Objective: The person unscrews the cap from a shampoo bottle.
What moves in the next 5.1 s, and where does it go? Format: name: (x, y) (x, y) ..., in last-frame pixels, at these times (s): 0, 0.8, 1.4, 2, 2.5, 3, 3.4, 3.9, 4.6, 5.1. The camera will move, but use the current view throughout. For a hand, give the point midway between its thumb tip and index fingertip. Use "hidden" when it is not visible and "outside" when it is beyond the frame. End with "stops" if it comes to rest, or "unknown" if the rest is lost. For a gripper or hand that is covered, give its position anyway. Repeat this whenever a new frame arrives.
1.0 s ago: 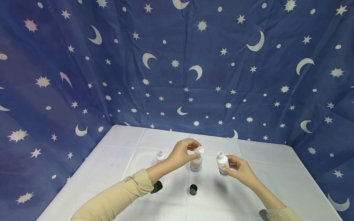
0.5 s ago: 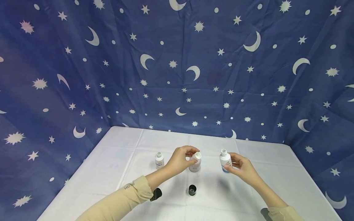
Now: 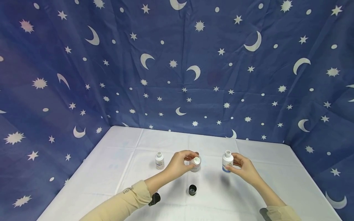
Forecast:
white bottle cap: (197, 161) (204, 171) (213, 178) (222, 183) (227, 187) (227, 189) (228, 190) (229, 190) (229, 193) (230, 192)
left hand: (196, 161) (203, 173) (212, 179) (222, 184) (227, 188) (227, 191) (227, 192) (228, 192) stops

